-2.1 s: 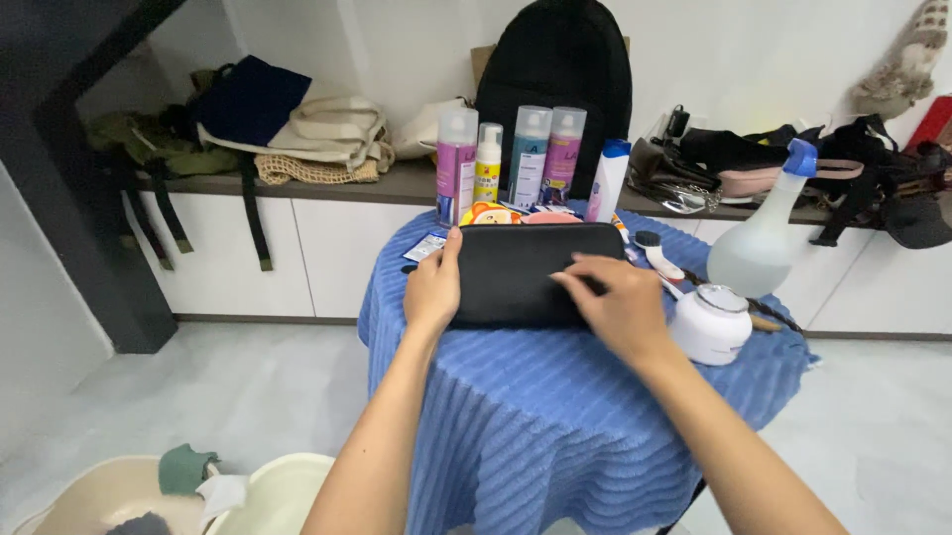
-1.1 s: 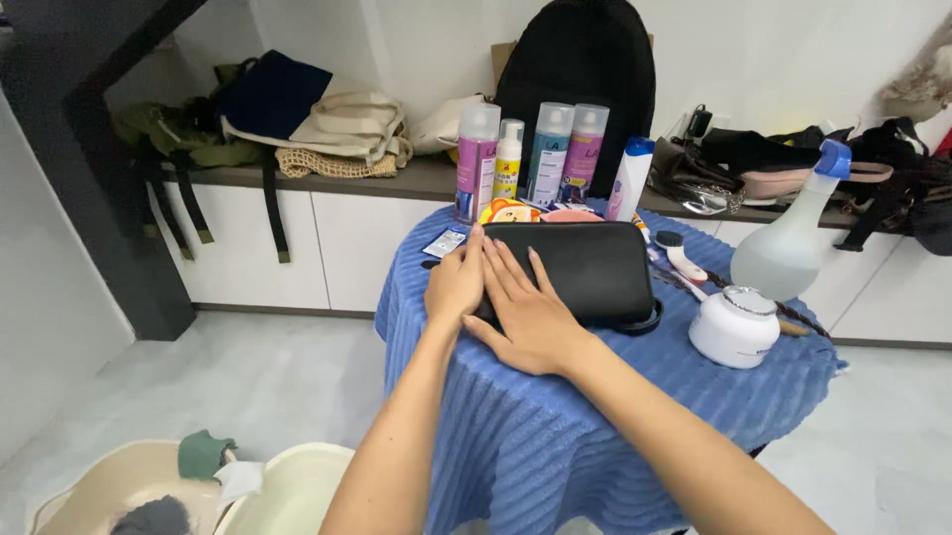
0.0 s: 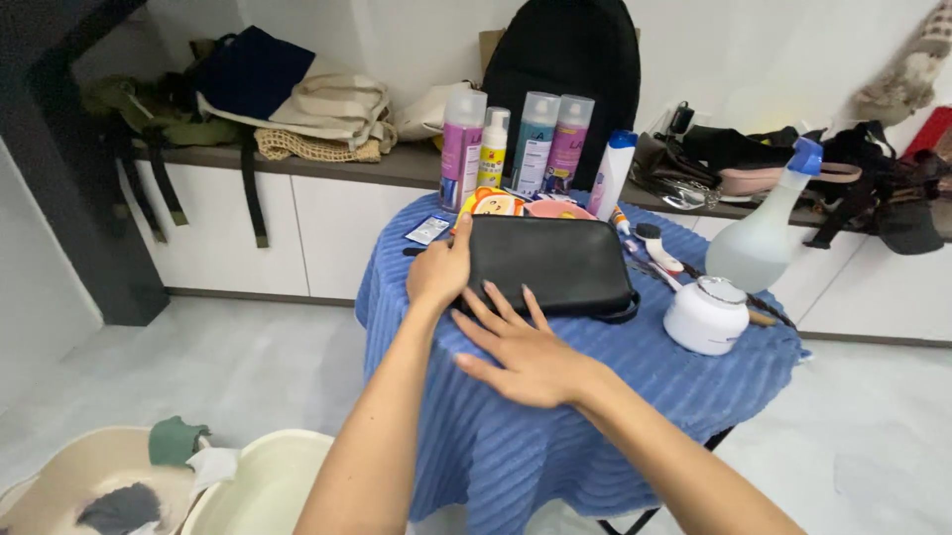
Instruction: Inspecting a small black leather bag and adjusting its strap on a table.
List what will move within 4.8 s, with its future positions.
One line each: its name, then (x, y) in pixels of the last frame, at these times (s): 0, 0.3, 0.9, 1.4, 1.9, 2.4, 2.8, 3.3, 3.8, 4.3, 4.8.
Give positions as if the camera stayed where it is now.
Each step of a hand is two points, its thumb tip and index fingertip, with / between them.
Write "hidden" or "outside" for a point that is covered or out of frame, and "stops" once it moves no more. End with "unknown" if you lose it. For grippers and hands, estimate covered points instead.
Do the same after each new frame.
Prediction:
small black leather bag with gold clasp: (546, 266) (542, 265) (535, 258) (546, 307) (556, 281) (565, 292) (534, 278) (550, 277) (555, 279) (550, 281) (546, 279)
left hand: (468, 215)/(459, 252) (466, 217)/(456, 258) (460, 213)/(454, 251) (454, 257)/(487, 294) (506, 257)/(501, 225) (514, 232)/(522, 215) (490, 273)/(446, 212) (492, 256)/(484, 228) (492, 263)/(493, 239) (495, 260)/(485, 240) (494, 259)/(484, 238)
right hand: (456, 361)/(455, 315) (547, 320)/(560, 281) (524, 312)/(535, 274) (658, 244)/(596, 261) (659, 254)/(651, 223) (573, 277)/(605, 222) (678, 273)/(687, 272) (691, 295)/(716, 340) (694, 295)/(700, 308) (629, 255)/(633, 243) (616, 245)/(608, 241)

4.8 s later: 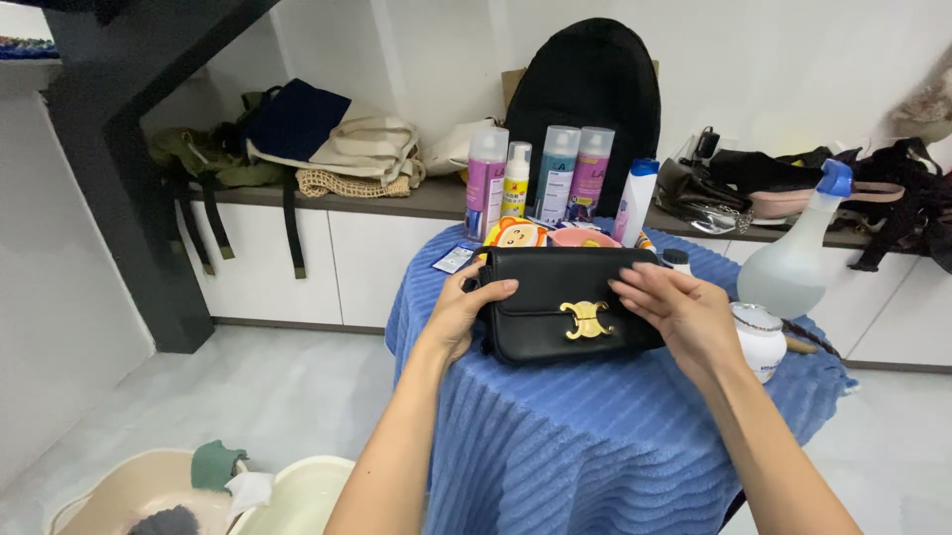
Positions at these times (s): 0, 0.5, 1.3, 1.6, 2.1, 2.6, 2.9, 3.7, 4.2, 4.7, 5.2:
left hand: (519, 285)/(509, 266) (521, 286)/(511, 265) (515, 278)/(504, 265) (512, 269)/(505, 262) (514, 272)/(506, 267) (489, 249)/(493, 266) (467, 250)/(481, 289) (500, 248)/(499, 265) (492, 265)/(491, 266) (493, 270)/(493, 267) (495, 276)/(497, 267)
right hand: (639, 269)/(632, 266) (585, 262)/(586, 268) (534, 347)/(547, 283) (468, 367)/(498, 279) (491, 378)/(515, 290) (471, 324)/(491, 259) (454, 344)/(469, 265) (570, 398)/(606, 323) (618, 308)/(678, 223) (601, 310)/(638, 247) (604, 320)/(648, 238)

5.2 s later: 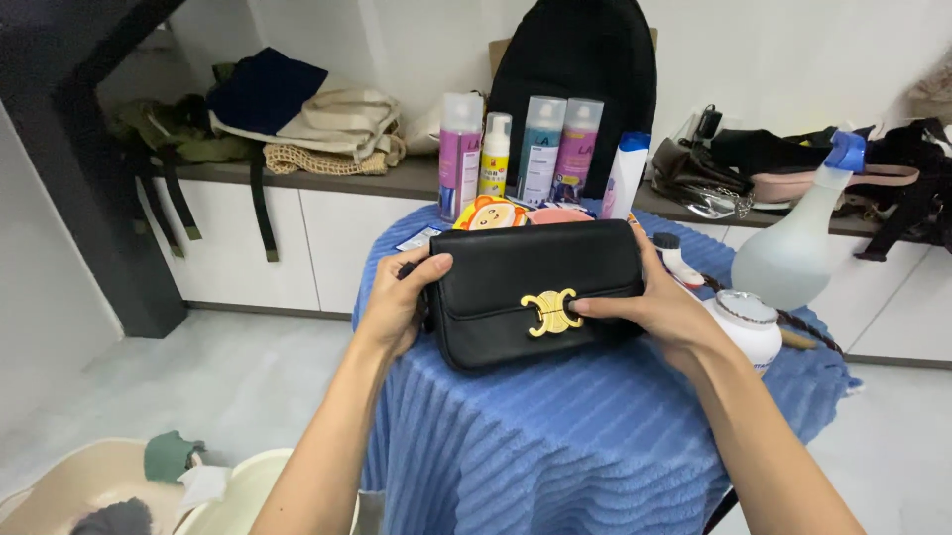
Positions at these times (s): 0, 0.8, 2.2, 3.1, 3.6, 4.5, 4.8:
left hand: (451, 257)/(454, 247) (449, 256)/(454, 244) (432, 262)/(443, 251) (440, 276)/(435, 287) (463, 267)/(468, 224) (467, 275)/(466, 228) (462, 274)/(463, 232)
right hand: (562, 307)/(620, 215) (569, 313)/(626, 221) (597, 298)/(637, 214) (566, 316)/(629, 208) (602, 289)/(627, 223) (622, 264)/(646, 239) (628, 256)/(652, 250)

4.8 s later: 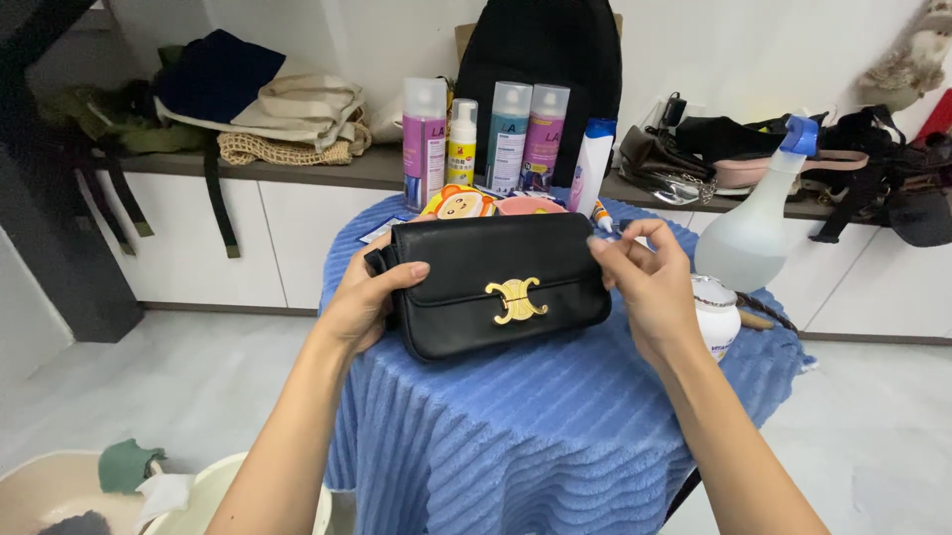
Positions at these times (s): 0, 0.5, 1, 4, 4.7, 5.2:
small black leather bag with gold clasp: (500, 285) (489, 285) (490, 281) (513, 313) stops
right hand: (596, 244)/(620, 236) (563, 288)/(557, 275) (368, 437)/(436, 328) (607, 380)/(598, 390) (653, 349)/(718, 339) (673, 351)/(689, 303)

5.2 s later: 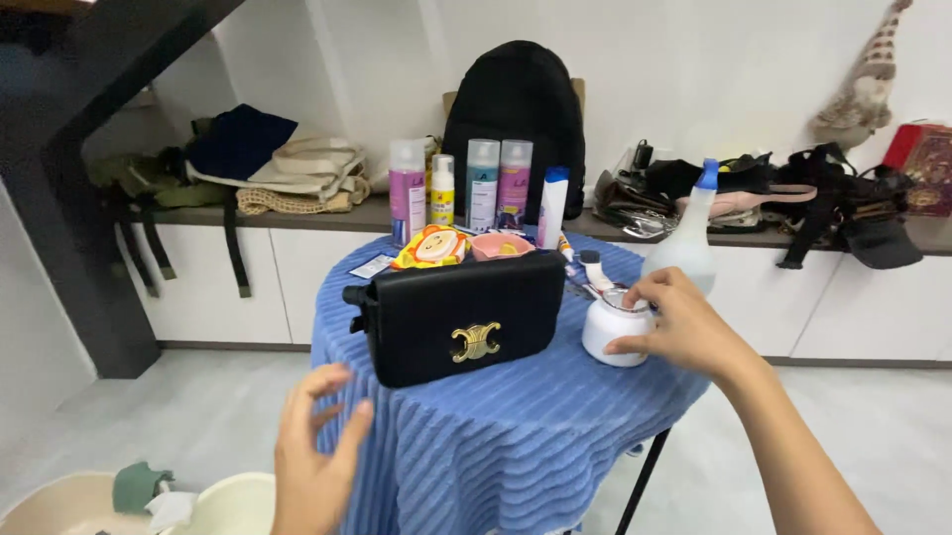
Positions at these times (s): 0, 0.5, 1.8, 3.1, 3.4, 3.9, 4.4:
small black leather bag with gold clasp: (466, 317) (465, 320) (413, 267) (444, 315) (469, 316) (473, 315) (463, 307)
left hand: (367, 408)/(353, 377) (424, 373)/(359, 309) (373, 140)/(382, 158) (484, 258)/(483, 212) (516, 339)/(521, 300) (524, 288)/(515, 277) (499, 267)/(497, 263)
right hand: (612, 352)/(625, 313) (621, 343)/(634, 308) (529, 372)/(486, 361) (419, 417)/(417, 415) (438, 410)/(430, 404) (476, 359)/(460, 399) (465, 355)/(433, 350)

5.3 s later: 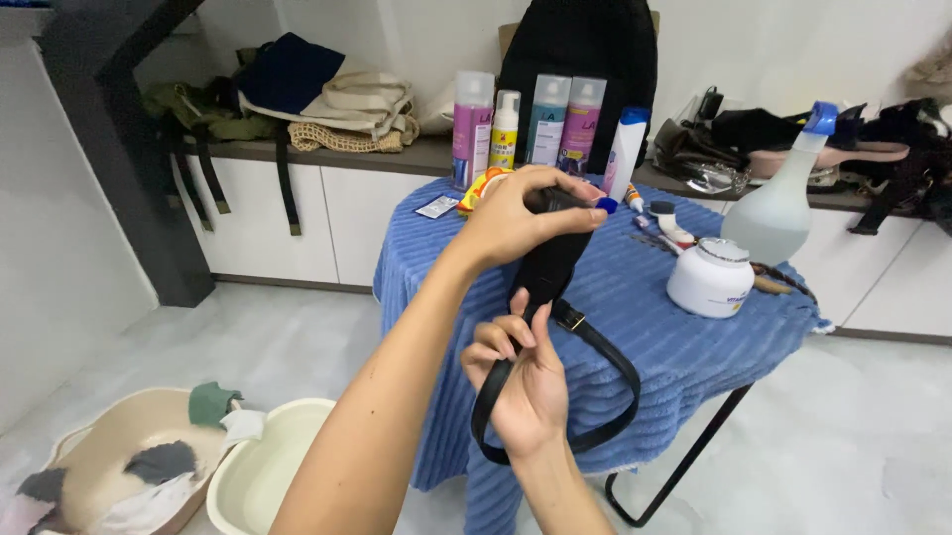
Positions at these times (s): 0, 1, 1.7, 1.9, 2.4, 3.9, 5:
small black leather bag with gold clasp: (550, 253) (546, 243) (528, 250) (527, 245) (531, 248) (487, 216) (490, 223)
left hand: (600, 217)/(594, 203) (591, 196)/(575, 181) (549, 200)/(536, 193) (553, 207)/(541, 198) (564, 221)/(550, 207) (466, 213)/(484, 203) (486, 221)/(498, 210)
right hand: (547, 308)/(525, 296) (545, 239)/(573, 203) (520, 266)/(527, 228) (524, 285)/(529, 232) (522, 313)/(534, 247) (693, 256)/(750, 291) (704, 227)/(691, 226)

